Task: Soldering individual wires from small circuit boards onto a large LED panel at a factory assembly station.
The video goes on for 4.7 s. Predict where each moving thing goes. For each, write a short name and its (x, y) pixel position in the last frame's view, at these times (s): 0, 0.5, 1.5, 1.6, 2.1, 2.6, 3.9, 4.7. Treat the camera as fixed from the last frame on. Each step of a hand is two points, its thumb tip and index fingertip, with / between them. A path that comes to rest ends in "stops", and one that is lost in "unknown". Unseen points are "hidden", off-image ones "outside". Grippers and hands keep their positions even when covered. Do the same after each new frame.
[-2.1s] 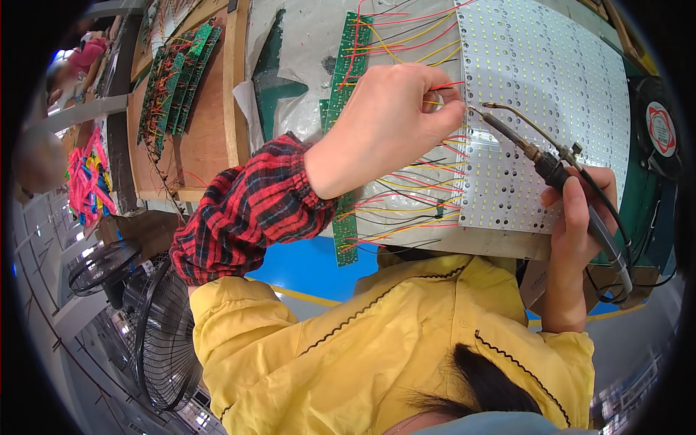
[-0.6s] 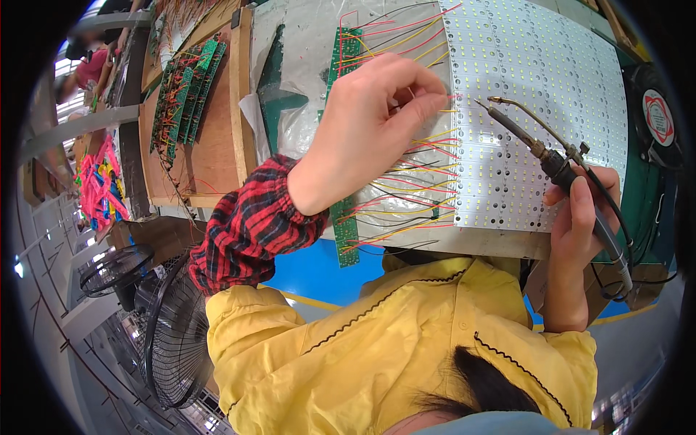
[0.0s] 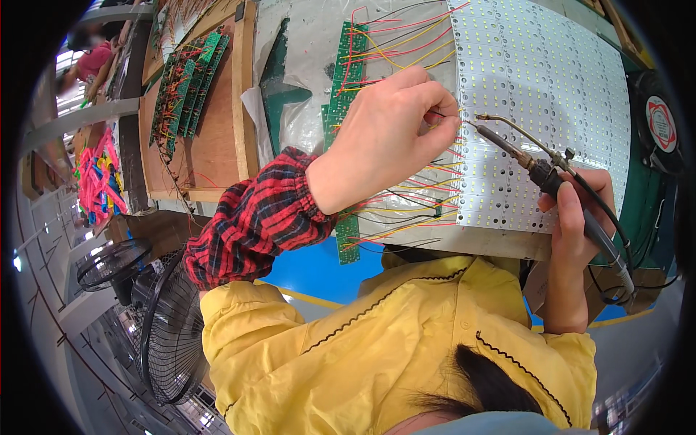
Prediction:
soldering iron with solder feed tube: (547, 178) (556, 176) (587, 172) (587, 171) (575, 162) (550, 162) (547, 148) (560, 147)
green circuit board strip with wires: (345, 89) (345, 87) (353, 31) (347, 61) (344, 89) stops
left hand: (449, 122)/(442, 113) (449, 119)/(443, 111) (365, 87)/(388, 75) (419, 96)/(442, 84) (452, 105)/(442, 101) (454, 103)/(446, 101) (441, 99)/(436, 101) (440, 97)/(433, 99)
right hand: (564, 184)/(569, 181) (575, 184)/(573, 175) (608, 187)/(598, 175) (609, 187)/(601, 175) (600, 171)/(592, 169) (568, 169)/(573, 167) (567, 154)/(573, 155) (582, 155)/(580, 153)

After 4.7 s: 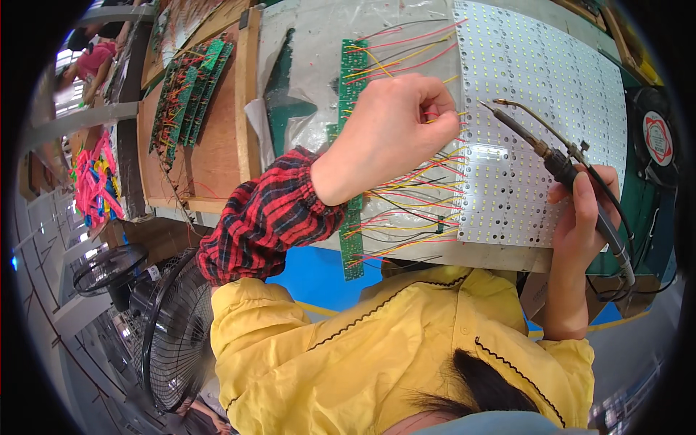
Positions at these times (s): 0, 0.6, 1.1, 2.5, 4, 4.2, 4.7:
soldering iron with solder feed tube: (560, 167) (573, 172) (588, 172) (551, 162) (545, 151) (558, 153) (568, 153)
green circuit board strip with wires: (349, 104) (351, 158) (366, 59) (345, 96) (347, 96) (346, 96) (352, 125)
left hand: (446, 116)/(439, 118) (367, 70)/(370, 61) (442, 100)/(449, 91) (454, 112)/(445, 107) (455, 96)/(447, 95) (453, 96)/(446, 95) (374, 46)/(371, 11)
right hand: (581, 176)/(579, 173) (595, 184)/(588, 180) (611, 184)/(597, 178) (570, 165)/(573, 165) (561, 159)/(566, 158) (576, 158)/(575, 159) (590, 161)/(583, 159)

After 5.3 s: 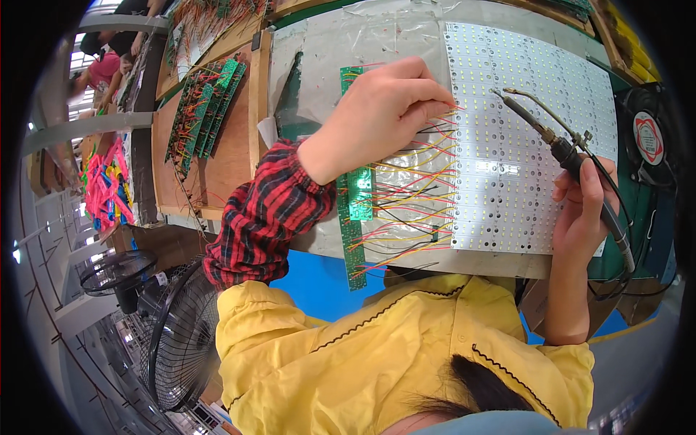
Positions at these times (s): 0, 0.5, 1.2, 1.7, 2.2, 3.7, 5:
soldering iron with solder feed tube: (567, 156) (554, 147) (529, 142) (544, 140) (541, 150) (605, 180) (622, 152)
green circuit board strip with wires: (358, 178) (359, 172) (362, 181) (361, 182) (349, 107) (352, 155) (352, 155)
left hand: (437, 106)/(444, 100) (438, 97)/(438, 88) (447, 99)/(439, 93) (443, 98)/(440, 92) (442, 111)/(444, 103) (386, 292)/(390, 299) (356, 239)/(351, 239)
right hand: (589, 163)/(580, 162) (577, 147)/(572, 151) (544, 147)/(549, 148) (564, 143)/(563, 146) (559, 152)/(561, 155) (594, 200)/(614, 184) (624, 177)/(634, 166)

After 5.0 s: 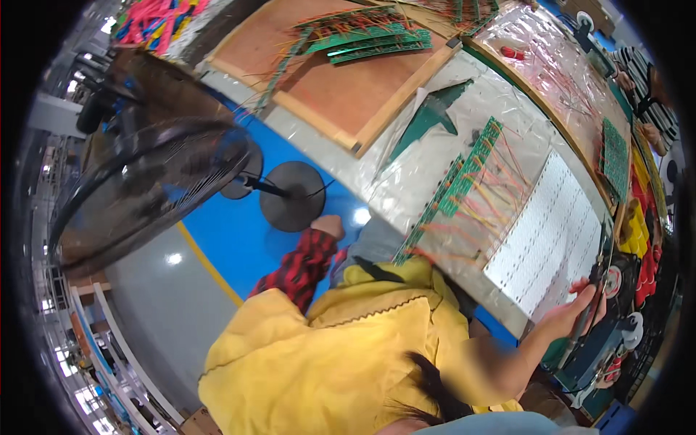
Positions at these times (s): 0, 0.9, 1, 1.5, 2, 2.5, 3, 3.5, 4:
soldering iron with solder feed tube: (596, 274) (585, 288) (586, 288) (587, 289) (584, 275) (581, 276) (584, 285) (581, 282) (583, 253)
green circuit board strip with wires: (278, 74) (285, 48) (292, 47) outside (508, 112) (507, 101) (522, 119) (525, 123) (512, 121)
left hand: (340, 233)/(333, 230) (258, 61)/(262, 53) (261, 55)/(266, 50) outside (512, 99)/(507, 102) (472, 118)/(478, 111) (502, 129)/(497, 121) (535, 183)/(540, 180) (530, 179)/(531, 177)
right hand: (591, 287)/(598, 286) (580, 297)/(590, 295) (580, 298)/(589, 296) (586, 305)/(591, 299) (584, 289)/(589, 287) (581, 289)/(587, 286) (584, 298)/(587, 295) (584, 297)/(587, 293) (595, 261)/(589, 257)

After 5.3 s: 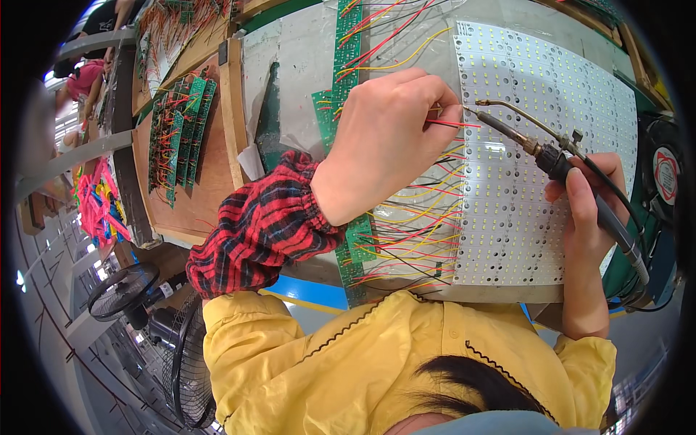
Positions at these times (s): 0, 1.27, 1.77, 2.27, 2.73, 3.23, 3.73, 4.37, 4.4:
soldering iron with solder feed tube: (555, 164) (575, 161) (564, 166) (554, 172) (566, 167) (578, 164) (588, 161) (588, 155) (585, 155)
green circuit board strip with wires: (345, 76) (348, 68) (347, 69) (345, 69) (348, 70) (345, 65) (343, 62) (338, 59) (336, 60)
left hand: (450, 111)/(444, 104) (447, 126)/(458, 116) (453, 141)/(456, 124) (440, 125)/(437, 118) (439, 123)/(436, 117) (453, 136)/(442, 117) (333, 53)/(344, 42) (438, 103)/(444, 92) (441, 102)/(444, 93)
right hand: (572, 173)/(577, 167) (598, 170)/(593, 169) unknown

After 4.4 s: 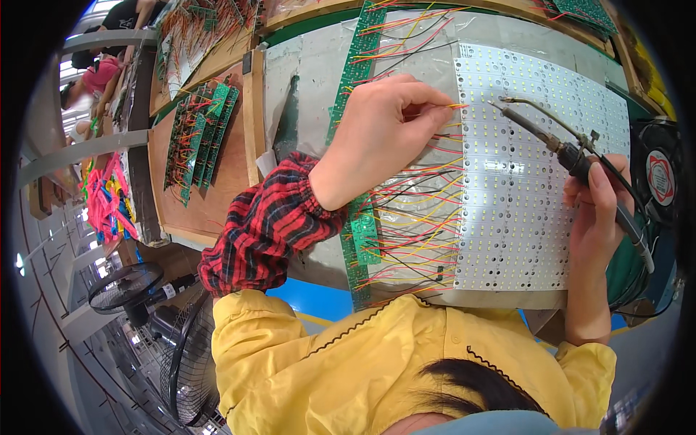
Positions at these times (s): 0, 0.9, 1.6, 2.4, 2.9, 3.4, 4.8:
soldering iron with solder feed tube: (574, 161) (551, 162) (544, 153) (575, 152) (584, 154) (580, 147) hidden
green circuit board strip with wires: (353, 76) (355, 76) (352, 75) (352, 73) (344, 65) (349, 73) (348, 72)
left hand: (444, 117)/(447, 110) (440, 121)/(434, 118) (443, 112)/(438, 115) (442, 111)/(434, 110) (357, 53)/(359, 43) (436, 100)/(440, 94) (444, 102)/(436, 97)
right hand: (599, 166)/(591, 168) (569, 167)/(571, 165) (563, 159)/(567, 158) (595, 161)/(590, 161) (605, 163)/(598, 160) (602, 154)/(595, 152) unknown

